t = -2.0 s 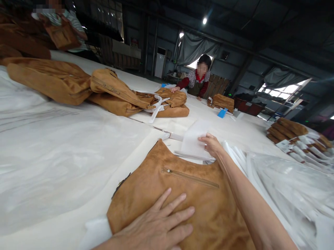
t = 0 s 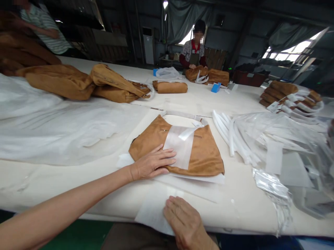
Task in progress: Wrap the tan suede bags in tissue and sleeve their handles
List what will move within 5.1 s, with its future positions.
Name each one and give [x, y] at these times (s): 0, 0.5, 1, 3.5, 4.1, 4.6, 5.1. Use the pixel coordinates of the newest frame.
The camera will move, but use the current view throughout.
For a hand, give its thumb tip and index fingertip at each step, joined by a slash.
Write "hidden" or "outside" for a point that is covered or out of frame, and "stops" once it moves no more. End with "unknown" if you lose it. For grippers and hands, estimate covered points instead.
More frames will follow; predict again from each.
tan suede bag: [176, 149] [175, 150] [175, 149] hidden [173, 149] [172, 148] [167, 149]
left hand: [168, 172]/[178, 163] [163, 163]/[174, 167] [168, 154]/[159, 156] unknown
right hand: [175, 223]/[163, 210] [177, 156]/[182, 165] [181, 155]/[185, 160] outside unknown

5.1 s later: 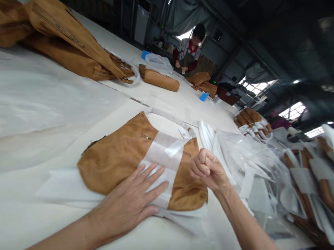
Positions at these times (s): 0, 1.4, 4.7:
tan suede bag: [146, 165] [151, 163] [156, 164]
right hand: [208, 159]/[207, 165] outside outside

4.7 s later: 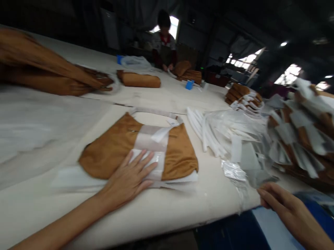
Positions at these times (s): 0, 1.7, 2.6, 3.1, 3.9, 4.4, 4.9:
white tissue band: [149, 153] [149, 154] [149, 157] [145, 151] [145, 157] stops
piece of clear tape: [258, 189] hidden [141, 148] [142, 154] [143, 154] [149, 150] [149, 150]
left hand: [151, 183]/[155, 165] [152, 184]/[155, 167] [151, 185]/[156, 168] [152, 185]/[155, 170] [132, 167]/[141, 150] [140, 172]/[147, 154] [136, 177]/[144, 158]

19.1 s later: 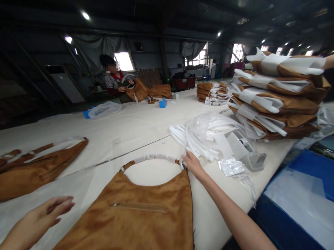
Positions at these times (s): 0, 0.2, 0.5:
narrow white sleeve strip: [185, 151] [145, 190] [169, 179]
right hand: [179, 156]/[176, 157] [159, 179]/[156, 172] [182, 191]/[178, 186]

